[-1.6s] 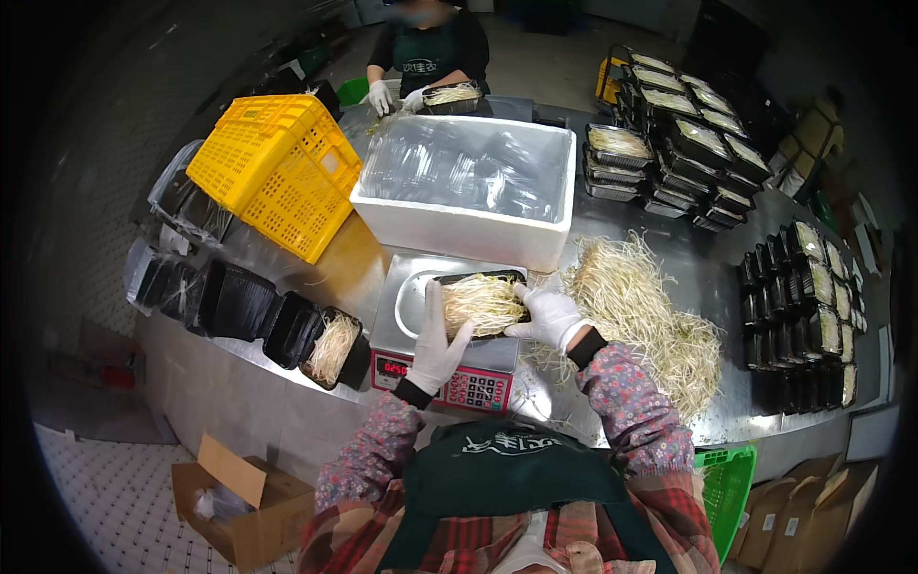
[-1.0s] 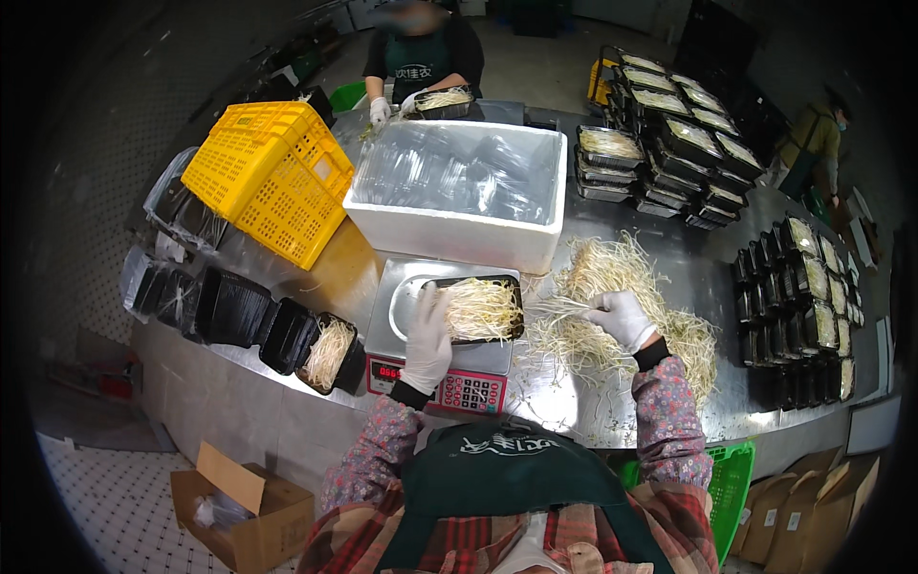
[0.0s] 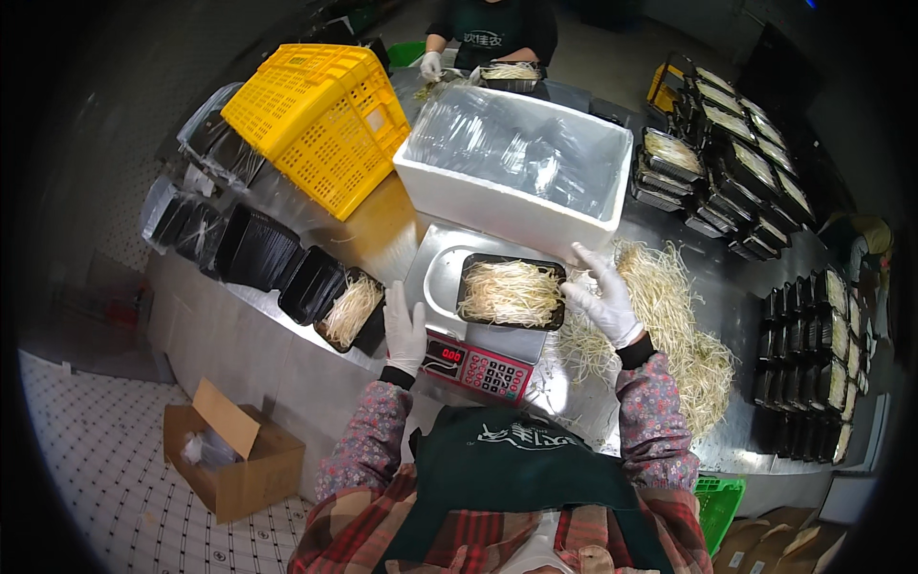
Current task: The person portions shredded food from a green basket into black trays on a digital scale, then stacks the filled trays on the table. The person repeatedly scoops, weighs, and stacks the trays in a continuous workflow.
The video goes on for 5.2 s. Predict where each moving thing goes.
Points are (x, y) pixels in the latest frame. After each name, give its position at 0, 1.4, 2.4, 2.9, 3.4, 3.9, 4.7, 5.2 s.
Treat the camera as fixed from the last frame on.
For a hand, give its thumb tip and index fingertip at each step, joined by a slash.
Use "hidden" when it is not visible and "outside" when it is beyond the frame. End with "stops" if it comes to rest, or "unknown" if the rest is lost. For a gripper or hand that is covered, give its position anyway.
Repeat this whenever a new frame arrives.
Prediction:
black tray of bean sprouts: (511, 291) (511, 291) (511, 291) (511, 291) (511, 292) (510, 293) (554, 297) (742, 422)
clear plastic lid: hidden hidden (592, 118) (507, 289) (511, 289) (511, 290) (554, 296) (745, 421)
left hand: (428, 309)/(409, 286) (469, 317)/(466, 283) (402, 266)/(433, 242) (449, 309)/(440, 263) (474, 254)/(475, 246) (473, 262)/(477, 262) (540, 310)/(545, 297) (638, 347)/(635, 320)
right hand: (563, 294)/(572, 248) (576, 212)/(592, 184) (640, 169)/(641, 156) (557, 306)/(565, 263) (557, 263)/(562, 260) (550, 264)/(551, 270) (588, 342)/(596, 351) (741, 439)/(738, 445)

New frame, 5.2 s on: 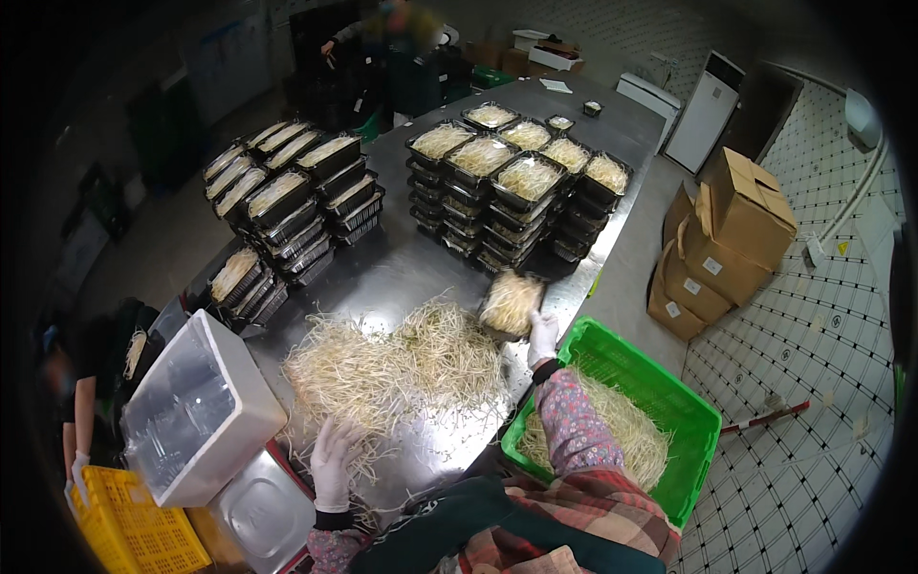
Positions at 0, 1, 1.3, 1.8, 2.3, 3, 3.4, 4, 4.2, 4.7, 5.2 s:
black tray of bean sprouts: (511, 306) (531, 279) (538, 274) stops
black tray of bean sprouts: outside outside outside (249, 523) (257, 525) (271, 523) (275, 518) (274, 518) (276, 512) stops
clear plastic lid: (511, 303) (532, 272) stops
handful of bean sprouts: hidden hidden hidden hidden (325, 357) (323, 335) (263, 427) (275, 508) (277, 498) (279, 440) (249, 460)
left hand: (341, 438)/(328, 417) outside outside (291, 539)/(274, 529) (281, 551)/(261, 542) (289, 517)/(270, 503) (245, 546)/(232, 534) (279, 522)/(253, 508) (279, 519)/(255, 505) (279, 522)/(254, 508) (229, 570)/(209, 563)
right hand: (528, 311)/(534, 316) (543, 260)/(549, 252) (489, 283)/(496, 266) (349, 386)/(340, 336) (331, 387)/(319, 361) (328, 353)/(321, 337) (278, 437)/(264, 420) (300, 511)/(254, 486) (303, 491)/(276, 472) (296, 435)/(285, 420) (268, 458)/(255, 448)

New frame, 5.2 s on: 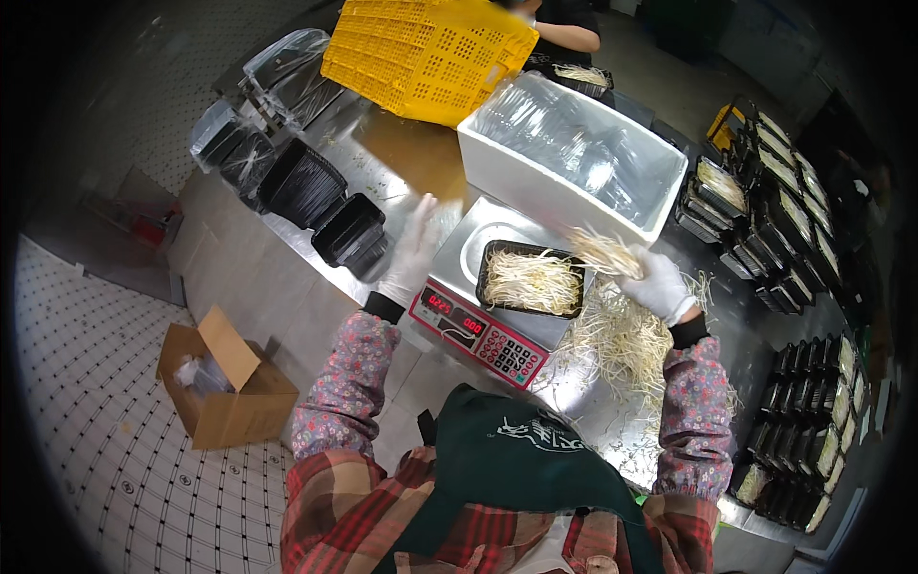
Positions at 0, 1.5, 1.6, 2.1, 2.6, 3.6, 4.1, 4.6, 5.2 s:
black tray of bean sprouts: (532, 280) (532, 280) (532, 280) (532, 280) (529, 283) (529, 284) (528, 278) (480, 279) (535, 280)
handful of bean sprouts: (605, 254) (616, 255) (597, 253) (638, 312) hidden hidden hidden hidden hidden
left hand: (444, 228)/(436, 198) (453, 228)/(451, 204) (471, 234)/(465, 204) (468, 258)/(455, 228) (544, 298)/(548, 263) (496, 324)/(459, 263) (525, 286)/(525, 256) (474, 279)/(478, 253) (537, 281)/(543, 252)
right hand: (619, 279)/(618, 259) (638, 278)/(635, 265) (616, 273)/(615, 260) (647, 335)/(653, 317) (572, 313)/(575, 251) (554, 285)/(553, 265) (521, 280)/(537, 257) (547, 281)/(556, 252) (611, 193)/(623, 185)

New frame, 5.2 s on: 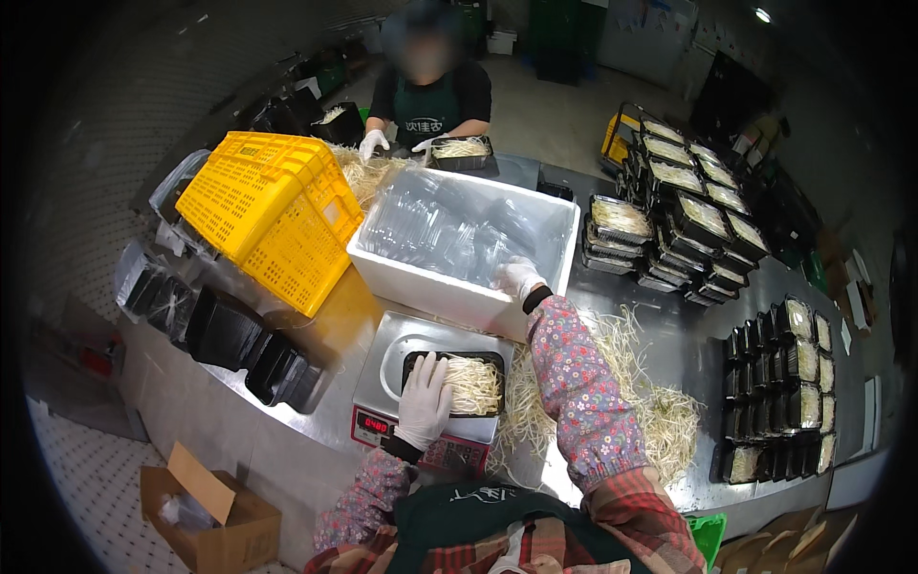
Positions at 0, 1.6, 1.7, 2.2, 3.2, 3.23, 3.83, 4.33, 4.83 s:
black tray of bean sprouts: (453, 383) (453, 371) (449, 370) (452, 374) (572, 438) (587, 443) (747, 460) (755, 464) (755, 464)
clear plastic lid: (492, 255) (452, 371) (448, 370) (451, 373) (583, 443) (597, 448) (749, 460) (758, 464) (758, 464)
left hand: (455, 386)/(452, 357) (412, 341)/(411, 335) (412, 338)/(412, 332) (413, 346)/(415, 342) (546, 430)/(549, 398) (562, 441)/(564, 403) (418, 356)/(401, 330) (278, 389)/(275, 393) (276, 382)/(269, 376)
right hand: (510, 267)/(521, 252) (493, 347)/(498, 342) (492, 346)/(498, 342) (487, 344)/(491, 347) (594, 435)/(596, 432) (606, 442)/(607, 436) (745, 474)/(744, 477) (722, 458)/(727, 454) (504, 395)/(514, 354)

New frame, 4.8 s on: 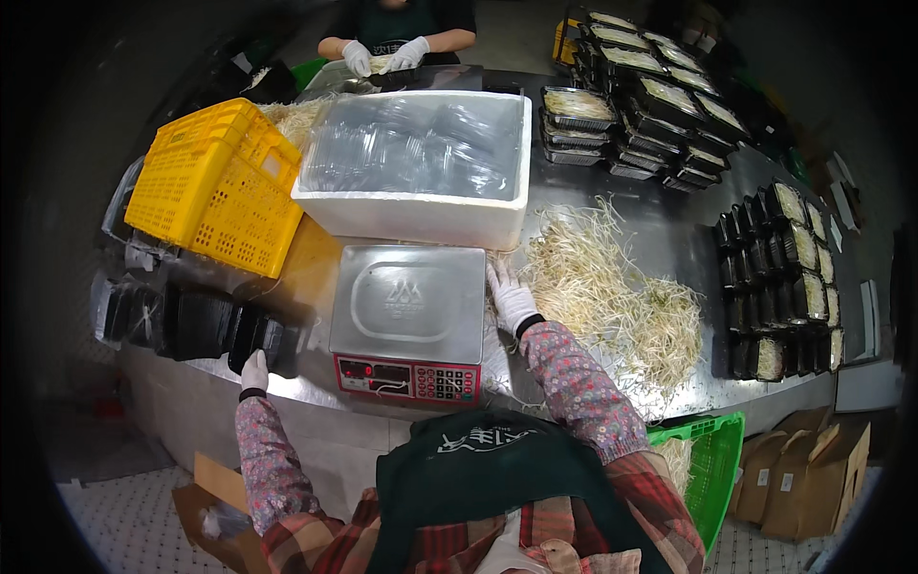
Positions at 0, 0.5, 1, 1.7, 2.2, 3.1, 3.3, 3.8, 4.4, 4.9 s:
empty black tray: (260, 340) (267, 329) (375, 303) stops
clump of greenish bean sprouts: (663, 330) (663, 330) (668, 334) (669, 323) (695, 320) (669, 324) (669, 324) (669, 324) (674, 319) (693, 323)
left hand: (264, 352)/(257, 349) (265, 338)/(258, 336) (400, 329)/(392, 291) (648, 343)/(679, 313) (693, 304)/(708, 288) (642, 339)/(654, 325) (593, 333)/(604, 319) (626, 346)/(636, 314) (637, 330)/(651, 323) (666, 339)/(687, 319)
right hand: (491, 310)/(493, 264) (566, 261)/(569, 246) (621, 373)/(672, 341) (661, 363)/(686, 325) (720, 318)/(726, 297) (676, 428)/(665, 432) (666, 425)/(662, 428) (667, 429)/(661, 440) (648, 350)/(661, 324) (681, 349)/(689, 332)

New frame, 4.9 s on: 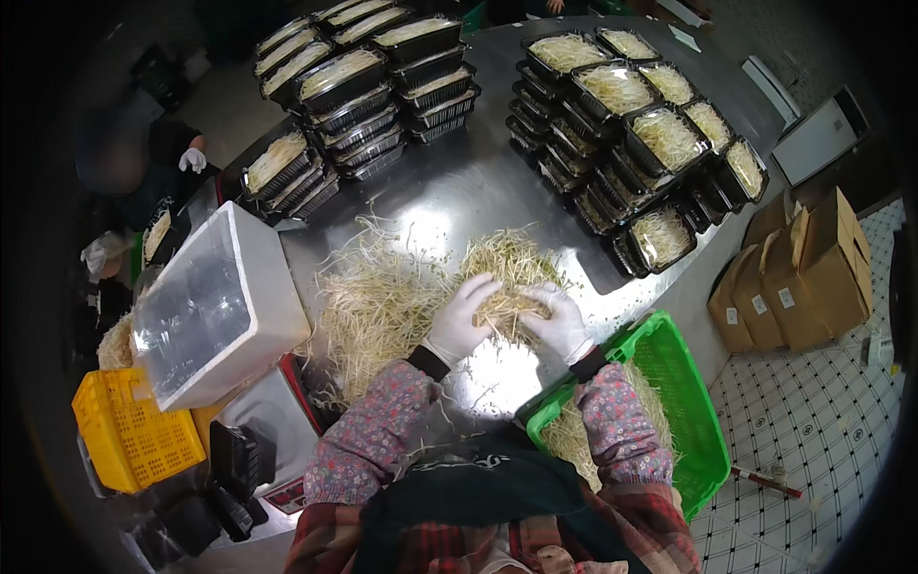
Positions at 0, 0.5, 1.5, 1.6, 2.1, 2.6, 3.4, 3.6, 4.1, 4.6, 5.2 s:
clump of greenish bean sprouts: (509, 284) (501, 294) (495, 299) stops
clump of pale bean sprouts: hidden (368, 350) (399, 381) (380, 382) (393, 397) (381, 355) (390, 379) (397, 378) (420, 358) (390, 376) (383, 363)
left hand: (491, 320)/(498, 285) (456, 358)/(457, 309) (403, 399)/(380, 380) (385, 415)/(361, 400) (419, 441)/(393, 419) (386, 395)/(349, 343) (412, 434)/(392, 401) (412, 430)/(383, 389) (387, 384)/(384, 369) (394, 423)/(355, 397) (313, 453)/(291, 435)
right hand: (518, 315)/(516, 291) (503, 359)/(497, 309) (423, 379)/(415, 361) (394, 389)/(382, 362) (419, 426)/(397, 397) (409, 364)/(373, 322) (419, 379)/(392, 340) (440, 391)/(401, 329) (448, 331)/(436, 321) (415, 359)/(394, 327) (405, 372)/(387, 338)

